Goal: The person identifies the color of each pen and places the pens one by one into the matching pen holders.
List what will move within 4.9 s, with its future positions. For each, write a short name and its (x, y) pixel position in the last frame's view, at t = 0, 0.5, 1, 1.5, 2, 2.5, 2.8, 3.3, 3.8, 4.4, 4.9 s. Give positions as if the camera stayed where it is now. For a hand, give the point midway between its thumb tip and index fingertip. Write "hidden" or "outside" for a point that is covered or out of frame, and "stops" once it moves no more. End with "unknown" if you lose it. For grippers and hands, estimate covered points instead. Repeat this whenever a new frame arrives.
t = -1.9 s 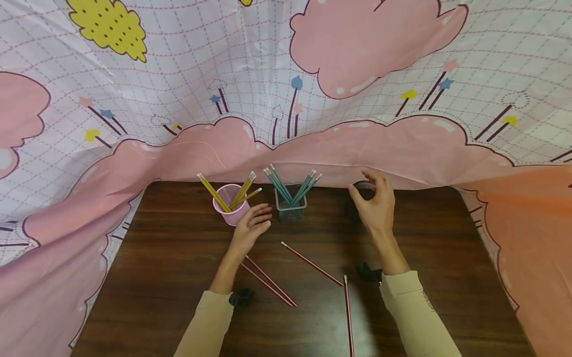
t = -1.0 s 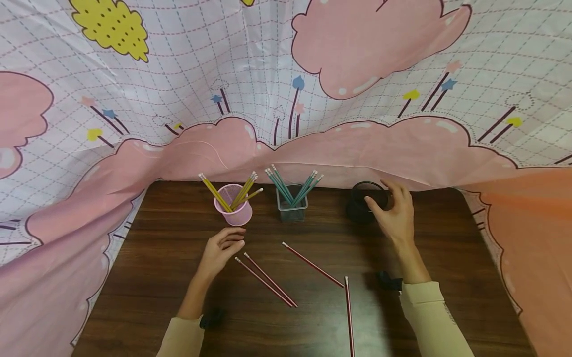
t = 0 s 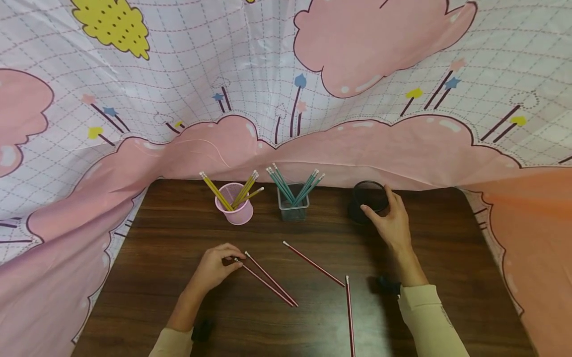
red pencil: (265, 283) (266, 282) (266, 278) (258, 273) (265, 259) (273, 244) (281, 239) (293, 219) (310, 209) (329, 193) (335, 191)
left hand: (249, 260) (251, 265) (249, 262) (242, 257) (247, 245) (253, 231) (261, 226) (270, 210) (288, 197) (308, 179) (319, 178)

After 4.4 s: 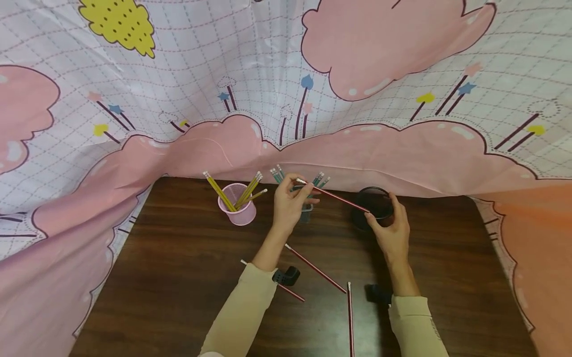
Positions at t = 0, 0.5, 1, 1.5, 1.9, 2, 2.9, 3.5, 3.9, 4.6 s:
red pencil: (333, 196) (340, 195) (354, 201) (366, 210) stops
left hand: (313, 182) (324, 181) (336, 183) (334, 184) (320, 202) (314, 206) (285, 228) (274, 240) (261, 248) (263, 266)

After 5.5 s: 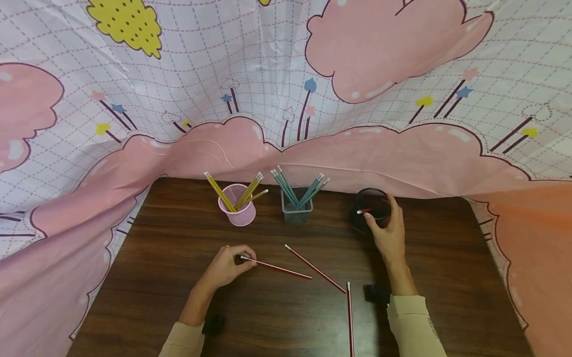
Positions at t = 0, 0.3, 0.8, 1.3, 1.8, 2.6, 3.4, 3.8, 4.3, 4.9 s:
red pencil: (276, 268) (276, 267) (283, 248) (298, 236) (313, 214) (327, 192) (348, 197) (354, 200) stops
left hand: (261, 261) (261, 258) (267, 241) (281, 230) (296, 209) (310, 189) (339, 186) (343, 184) (336, 189) (319, 218)

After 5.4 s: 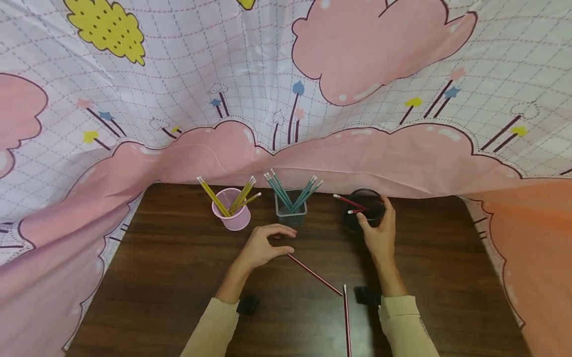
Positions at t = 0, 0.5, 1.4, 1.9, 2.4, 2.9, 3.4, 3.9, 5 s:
red pencil: (313, 273) (313, 273) (308, 267) (306, 252) (312, 230) (316, 207) (324, 201) (343, 203) (350, 210)
left hand: (298, 241) (292, 247) (288, 250) (285, 240) (288, 222) (293, 202) (302, 196) (330, 193) (351, 205)

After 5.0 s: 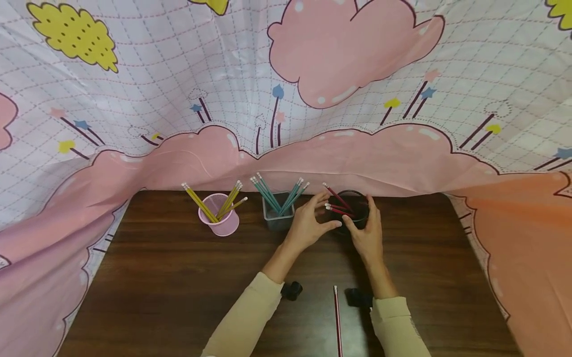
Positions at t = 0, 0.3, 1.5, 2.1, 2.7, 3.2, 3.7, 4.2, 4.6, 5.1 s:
red pencil: (338, 322) (338, 322) (338, 327) (329, 325) (348, 294) (357, 256) (369, 221) (377, 198) (375, 187) (364, 197)
right hand: (361, 205) (368, 216) (337, 282) (339, 284) (364, 249) (379, 216) (397, 183) (408, 164) (408, 158) (392, 171)

